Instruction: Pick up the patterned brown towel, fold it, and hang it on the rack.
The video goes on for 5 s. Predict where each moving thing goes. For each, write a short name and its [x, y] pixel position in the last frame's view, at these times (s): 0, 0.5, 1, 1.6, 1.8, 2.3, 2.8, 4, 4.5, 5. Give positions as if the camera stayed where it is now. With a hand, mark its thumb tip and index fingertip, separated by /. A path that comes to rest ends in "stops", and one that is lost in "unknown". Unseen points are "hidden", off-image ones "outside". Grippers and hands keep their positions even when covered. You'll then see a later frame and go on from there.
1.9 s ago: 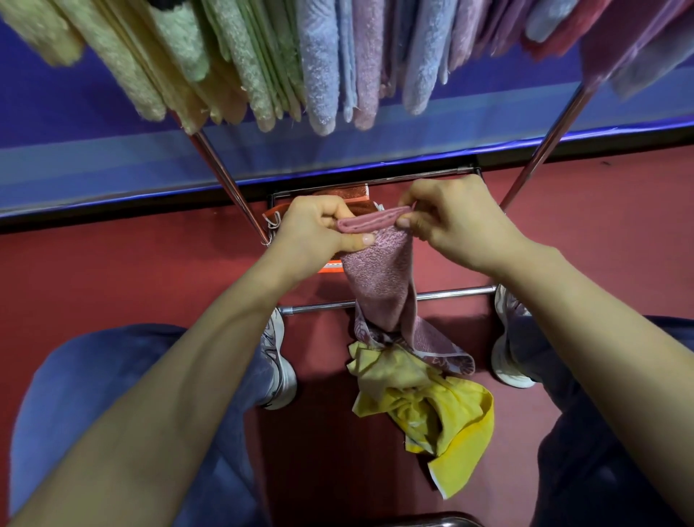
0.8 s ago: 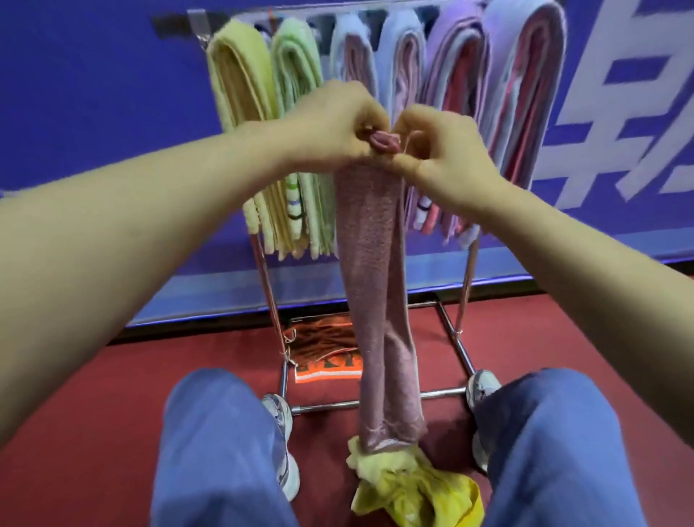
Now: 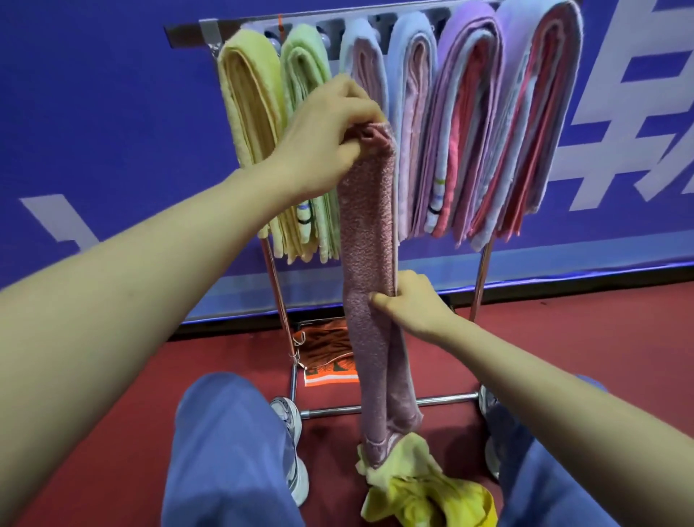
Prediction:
patterned pinkish-brown towel: [371, 283] [363, 255] [366, 300] [363, 287] [366, 289] [363, 297] [388, 350] [367, 290] [360, 288] [361, 288]
right hand: [376, 298]/[385, 307] [395, 301]/[402, 306] [376, 323]/[380, 304] [373, 311]/[379, 291] [375, 316]/[381, 301] [380, 308]/[377, 294] [375, 304]/[364, 303] [388, 313]/[390, 303] [366, 322]/[375, 312] [375, 311]/[378, 301]

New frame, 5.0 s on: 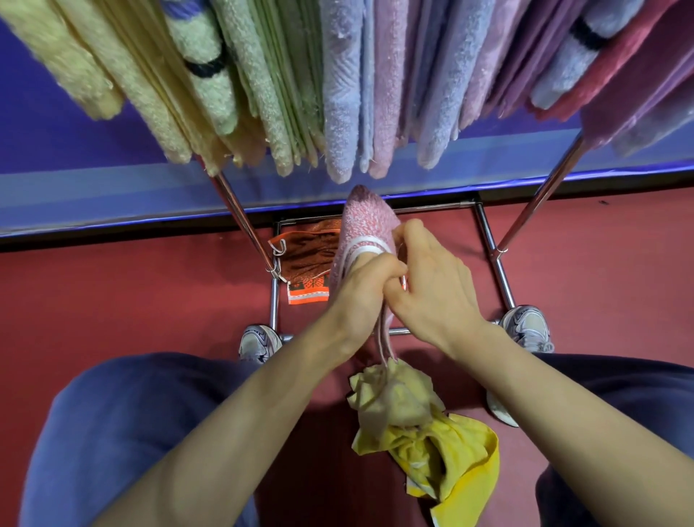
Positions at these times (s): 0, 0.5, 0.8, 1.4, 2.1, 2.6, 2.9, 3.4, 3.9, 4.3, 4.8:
patterned pinkish-brown towel: [364, 226] [365, 229] [374, 231] [392, 231] [395, 216] [425, 215] [449, 223] [523, 219] [524, 172] [551, 243] [566, 524]
left hand: [409, 268]/[410, 279] [402, 266]/[411, 268] [414, 273]/[415, 271] [390, 259]/[424, 250] [382, 236]/[411, 239] [401, 212]/[423, 207] [411, 190]/[447, 197] [471, 163]/[597, 184] [448, 156]/[615, 111] [471, 478]/[497, 504] unknown
right hand: [388, 273]/[396, 249] [387, 268]/[393, 246] [398, 256]/[393, 224] [402, 249]/[399, 234] [403, 257]/[386, 231] [446, 290]/[458, 213] [482, 323]/[487, 275] [568, 339]/[556, 338] [508, 326]/[525, 316] [665, 207]/[662, 157] [686, 300]/outside

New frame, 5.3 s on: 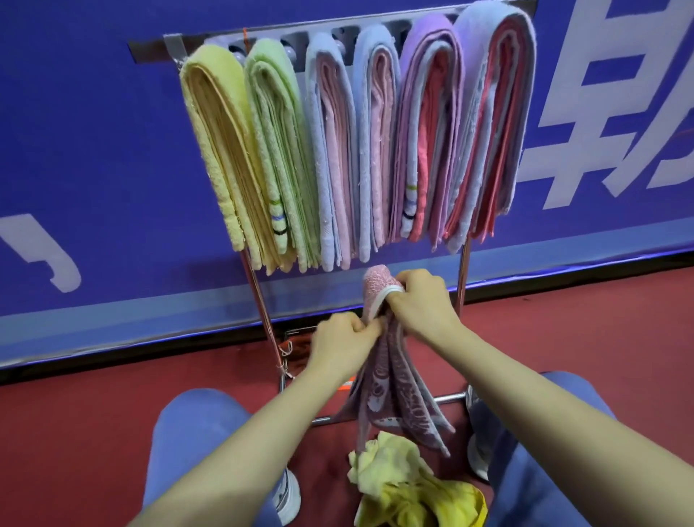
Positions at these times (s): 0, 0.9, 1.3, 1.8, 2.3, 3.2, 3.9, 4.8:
patterned pinkish-brown towel: [385, 342] [351, 364] [348, 354] [358, 341] [358, 344] [355, 344] [351, 350] [369, 367]
left hand: [383, 321]/[361, 346] [360, 330]/[368, 330] [349, 320]/[356, 320] [346, 307]/[353, 311] [355, 314]/[360, 317] [354, 311]/[357, 309] [321, 299]/[335, 287] [337, 251]/[364, 244]
right hand: [396, 291]/[405, 303] [350, 353]/[349, 337] [348, 356]/[337, 336] [361, 314]/[367, 321] [359, 311]/[360, 309] [358, 314]/[365, 313] [389, 296]/[405, 303] [363, 267]/[370, 262]

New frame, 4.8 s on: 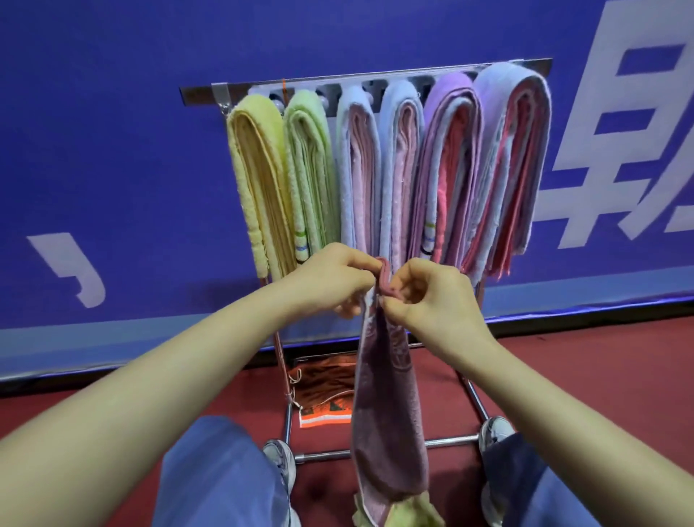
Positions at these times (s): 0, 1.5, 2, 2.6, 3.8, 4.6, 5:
patterned pinkish-brown towel: [388, 402] [426, 180] [456, 241] [474, 221] [459, 156] [458, 97] [451, 106]
left hand: [361, 285]/[387, 279] [257, 84]/[269, 72] [448, 227]/[418, 208] [462, 161]/[455, 139] [439, 49]/[444, 36] [403, 150]/[413, 124] [415, 155]/[418, 146]
right hand: [386, 302]/[393, 298] [470, 221]/[465, 216] [449, 168]/[434, 150] [479, 152]/[459, 136] [483, 54]/[486, 41] [498, 109]/[495, 120] [488, 142]/[476, 138]

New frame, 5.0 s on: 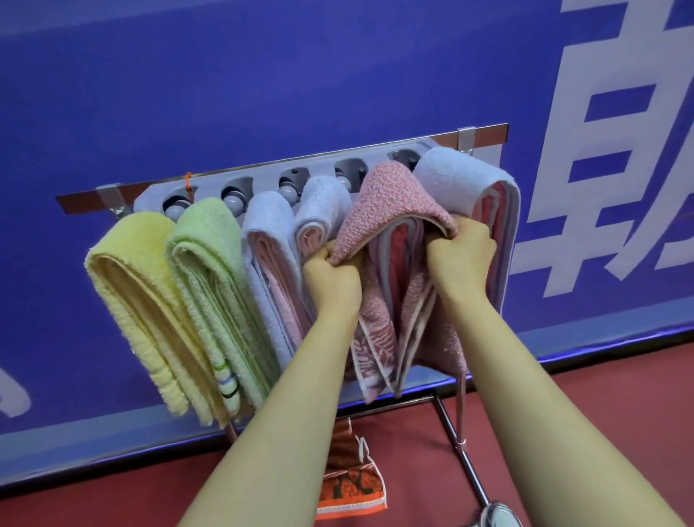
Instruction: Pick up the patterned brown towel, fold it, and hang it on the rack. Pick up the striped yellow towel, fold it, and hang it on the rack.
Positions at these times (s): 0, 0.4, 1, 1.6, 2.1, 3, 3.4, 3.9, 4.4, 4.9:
patterned pinkish-brown towel: [390, 198] [391, 194] [391, 193] [391, 188] [387, 193] [388, 198] [376, 243] [376, 238] [376, 233] [376, 227]
left hand: [354, 256]/[357, 245] [354, 268]/[351, 249] [393, 265]/[372, 254] [377, 270]/[368, 266] [344, 310]/[347, 310] [313, 322]/[322, 307] [393, 360]/[378, 337] outside outside outside
right hand: [440, 240]/[425, 234] [432, 252]/[440, 268] [425, 268]/[420, 264] [415, 299]/[415, 291] [345, 289]/[404, 266] [391, 297]/[421, 281] [390, 356]/[411, 333] outside outside outside

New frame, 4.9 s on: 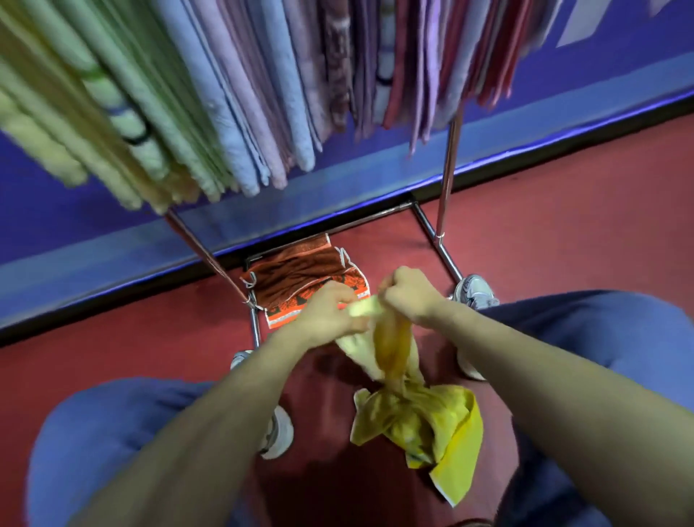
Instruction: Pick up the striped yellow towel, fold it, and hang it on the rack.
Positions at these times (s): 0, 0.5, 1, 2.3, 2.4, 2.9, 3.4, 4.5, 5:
pale yellow striped towel: [382, 342] hidden hidden [219, 494] outside [301, 360] [302, 288] [305, 309] [300, 289]
left hand: [376, 329]/[353, 321] [299, 265]/[301, 244] [322, 300]/[298, 259] [213, 260]/[183, 284] [197, 245]/[149, 276] [238, 300]/[220, 321] [290, 265]/[286, 277] [290, 274]/[299, 269] [286, 273]/[292, 277]
right hand: [386, 298]/[390, 309] [408, 209]/[412, 214] [285, 272]/[300, 300] [415, 168]/[427, 179] [422, 133]/[428, 154] [404, 193]/[414, 217] [325, 235]/[334, 251] [299, 293]/[303, 277] [305, 246]/[302, 246]

